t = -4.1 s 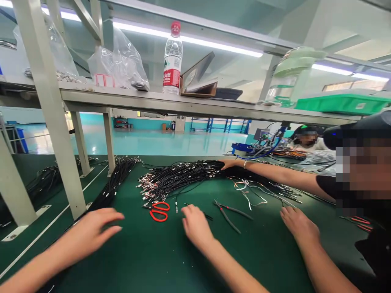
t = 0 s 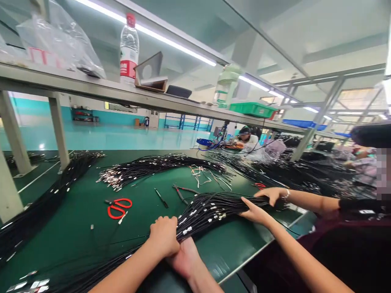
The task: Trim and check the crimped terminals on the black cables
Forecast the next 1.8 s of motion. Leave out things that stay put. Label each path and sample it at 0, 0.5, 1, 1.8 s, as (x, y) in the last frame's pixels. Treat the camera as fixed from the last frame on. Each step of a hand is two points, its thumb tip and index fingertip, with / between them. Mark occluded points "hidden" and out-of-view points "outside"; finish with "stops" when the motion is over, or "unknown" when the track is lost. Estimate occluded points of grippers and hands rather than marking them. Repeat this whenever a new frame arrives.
long bundle of black cables with terminals: (186, 226) (187, 228) (189, 216) (171, 227)
left hand: (174, 245)/(176, 229) (181, 255)/(180, 238) (169, 235)/(172, 223) (123, 279)/(126, 243)
right hand: (188, 212)/(178, 211) (186, 235)/(175, 239) (190, 235)/(186, 210) (180, 229)/(173, 227)

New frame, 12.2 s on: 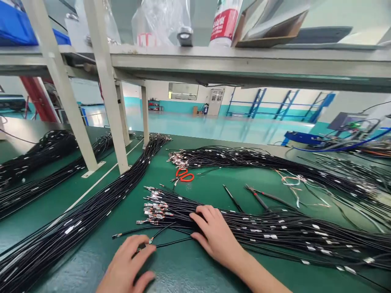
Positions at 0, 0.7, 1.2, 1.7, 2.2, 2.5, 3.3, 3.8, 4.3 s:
long bundle of black cables with terminals: (257, 230) (261, 229) (241, 228) (256, 237) (232, 236) (243, 242) (253, 231) (270, 227) (241, 220)
left hand: (148, 272)/(155, 253) (190, 233)/(197, 204) (196, 225)/(191, 205) (198, 238)/(196, 212) (202, 254)/(200, 218) (114, 243)/(121, 237) (160, 231)/(167, 204) (172, 207)/(178, 190) (157, 183)/(159, 187)
right hand: (195, 230)/(189, 218) (200, 234)/(203, 202) (206, 223)/(207, 207) (216, 237)/(207, 215) (211, 234)/(205, 212) (202, 243)/(194, 239) (193, 235)/(192, 208) (206, 221)/(207, 202) (180, 220)/(176, 220)

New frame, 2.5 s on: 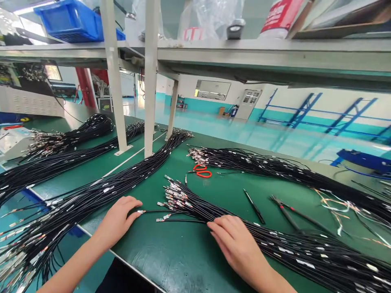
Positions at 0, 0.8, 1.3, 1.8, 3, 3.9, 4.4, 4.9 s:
long bundle of black cables with terminals: (263, 240) (276, 235) (298, 238) (264, 222) (289, 234) stops
left hand: (138, 209)/(143, 207) (176, 212)/(186, 190) (189, 195)/(197, 181) (179, 170)/(180, 174) unknown
right hand: (216, 231)/(208, 226) (206, 224)/(209, 199) (221, 217)/(225, 200) (196, 207)/(191, 207) (221, 210)/(217, 213) (227, 201)/(226, 210) stops

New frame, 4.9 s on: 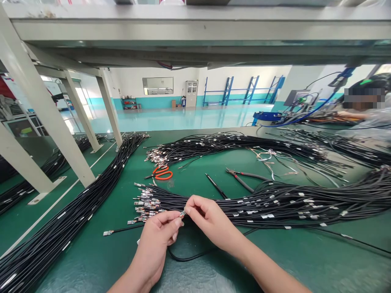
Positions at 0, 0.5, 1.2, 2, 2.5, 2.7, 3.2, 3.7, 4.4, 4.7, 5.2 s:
single black cable with crimped terminal: (180, 260) (180, 261) (181, 261) (181, 264) (181, 264) (181, 264) (181, 262) (180, 257) (174, 257) (182, 259) (195, 270)
red-handled scissors: (161, 173) (161, 173) (161, 173) (161, 173) (161, 173) (161, 173) (161, 173) (161, 173) (159, 179) (179, 181) (251, 255)
left hand: (183, 217)/(184, 214) (185, 218)/(184, 215) (182, 218)/(184, 210) (181, 219)/(186, 220) (181, 221)/(186, 214) (182, 219)/(187, 220) (179, 219)/(186, 213) (184, 214)/(186, 225) (187, 223)/(187, 221) (191, 230)/(192, 227) (202, 253)/(206, 254)
right hand: (186, 206)/(190, 217) (185, 205)/(190, 216) (185, 204)/(190, 216) (183, 208)/(188, 220) (184, 208)/(188, 220) (183, 210)/(187, 222) (185, 207)/(188, 219) (187, 202)/(191, 214) (159, 181)/(158, 176) (182, 184)/(180, 182) (235, 271)/(253, 255)

